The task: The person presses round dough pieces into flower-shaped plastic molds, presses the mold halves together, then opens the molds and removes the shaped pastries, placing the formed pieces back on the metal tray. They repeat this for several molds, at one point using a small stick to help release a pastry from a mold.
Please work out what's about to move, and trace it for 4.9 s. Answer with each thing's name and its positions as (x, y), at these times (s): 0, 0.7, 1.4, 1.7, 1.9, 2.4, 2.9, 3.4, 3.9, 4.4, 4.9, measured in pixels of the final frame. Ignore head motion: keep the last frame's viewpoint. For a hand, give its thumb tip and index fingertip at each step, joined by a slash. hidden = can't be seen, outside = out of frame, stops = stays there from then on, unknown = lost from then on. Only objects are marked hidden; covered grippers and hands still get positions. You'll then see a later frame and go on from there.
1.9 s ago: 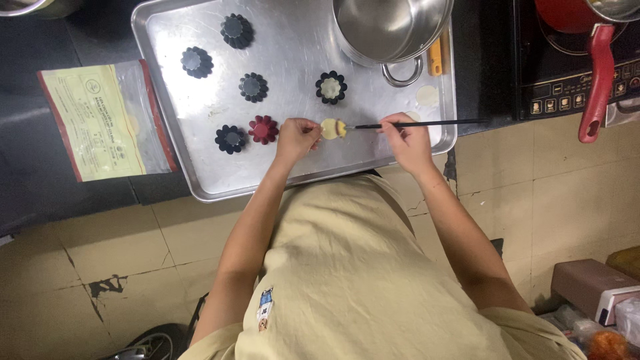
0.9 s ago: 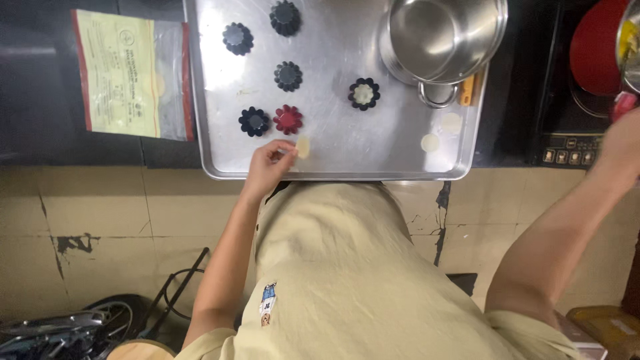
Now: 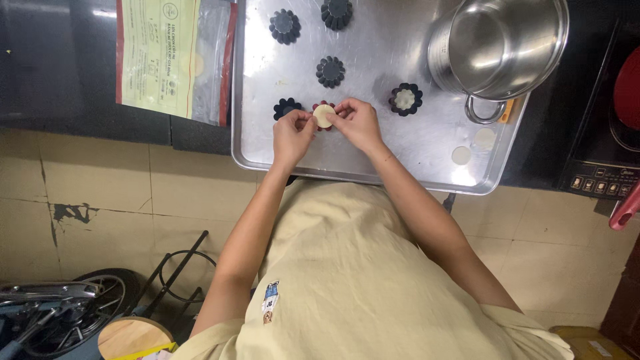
red fluted mold with black interior: (324, 115) (324, 115) (324, 115) (324, 115) hidden hidden hidden (362, 177) (381, 215) (393, 255) hidden
red fluted mold with black interior: (287, 109) (288, 112) (333, 137) (334, 119) (326, 116) (327, 117) (327, 120) (359, 192) (384, 230) (385, 166) (386, 112)
left hand: (315, 117)/(314, 119) (299, 126)/(287, 101) (324, 130)/(343, 134) (297, 131)/(303, 131) (284, 126)/(290, 126) (301, 128)/(301, 123) (342, 132)/(338, 121) (353, 205)/(353, 176) (374, 240)/(365, 222) (380, 260)/(368, 254) (381, 137)/(383, 115)
right hand: (325, 113)/(331, 110) (344, 109)/(344, 105) (331, 152)/(335, 115) (334, 135)/(340, 104) (328, 132)/(335, 102) (324, 130)/(335, 103) (330, 132)/(336, 108) (370, 196)/(379, 179) (376, 230)/(393, 219) (399, 263)/(404, 251) (378, 142)/(393, 92)

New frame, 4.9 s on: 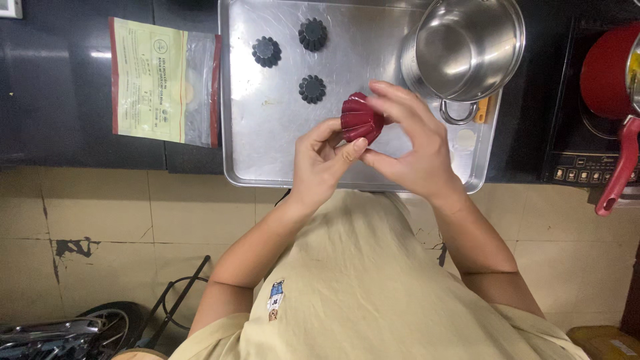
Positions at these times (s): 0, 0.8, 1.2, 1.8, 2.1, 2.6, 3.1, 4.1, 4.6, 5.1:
red fluted mold with black interior: hidden hidden (342, 161) (351, 165) (366, 166) (352, 152) (343, 142) (346, 133) (368, 176) (379, 212)
red fluted mold with black interior: (361, 118) (356, 155) (401, 147) (391, 152) (382, 166) (368, 175) (343, 136) (338, 132) (368, 185) (380, 224)
left hand: (363, 143)/(363, 122) (345, 168)/(341, 135) (329, 172)/(342, 132) (356, 188)/(347, 133) (379, 198)/(366, 132) (364, 198)/(355, 142) (342, 137)/(336, 120) (339, 133)/(338, 123) (359, 198)/(356, 168) (370, 234)/(366, 213)
right hand: (360, 148)/(368, 100) (356, 181)/(355, 134) (426, 169)/(392, 120) (393, 188)/(395, 127) (376, 191)/(382, 146) (366, 194)/(368, 149) (355, 155)/(350, 119) (346, 152)/(351, 121) (374, 194)/(382, 180) (376, 222)/(395, 213)

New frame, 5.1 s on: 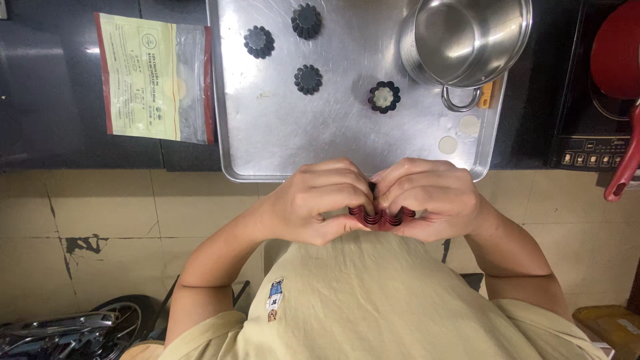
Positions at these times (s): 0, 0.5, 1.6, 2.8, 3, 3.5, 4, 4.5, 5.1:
round dough piece: hidden hidden (350, 151) (359, 138) (361, 140) (363, 124) (355, 131) (361, 122) hidden
red fluted mold with black interior: (378, 209) (376, 202) (385, 154) (429, 126) (428, 127) (408, 129) (425, 121) (387, 141) (369, 138)
red fluted mold with black interior: (380, 221) (378, 213) (352, 150) (354, 139) (356, 141) (365, 126) (353, 135) (364, 124) (364, 130)
left hand: (370, 232)/(365, 210) (367, 218)/(367, 195) (346, 170)/(364, 118) (357, 129)/(365, 121) (360, 130)/(367, 124) (334, 115)/(360, 106) (357, 126)/(362, 113) (354, 128)/(360, 103) (372, 151)/(362, 106)
right hand: (376, 218)/(395, 209) (372, 206)/(387, 199) (389, 179)/(392, 136) (420, 149)/(442, 103) (420, 150)/(442, 102) (403, 151)/(422, 101) (416, 143)/(441, 99) (385, 158)/(403, 115) (376, 150)/(380, 122)

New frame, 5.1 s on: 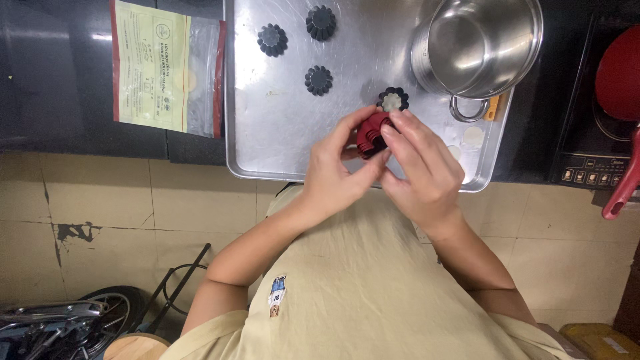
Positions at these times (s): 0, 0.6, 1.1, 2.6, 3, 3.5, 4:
red fluted mold with black interior: (377, 141) (375, 167) (379, 165) (379, 130) (376, 146) (379, 147) (445, 143)
red fluted mold with black interior: (372, 133) (375, 156) (379, 153) (366, 139) (361, 143) (355, 140) (361, 155)
left hand: (379, 154)/(372, 109) (360, 156)/(377, 123) (350, 156)/(374, 120) (350, 131)/(354, 129) (360, 151)/(370, 109) (352, 147)/(366, 111) (333, 142)/(377, 119)
right hand: (382, 154)/(389, 126) (395, 158)/(395, 133) (394, 148)/(388, 128) (375, 146)/(374, 105) (366, 166)/(372, 120) (376, 174)/(387, 133) (421, 173)/(463, 117)

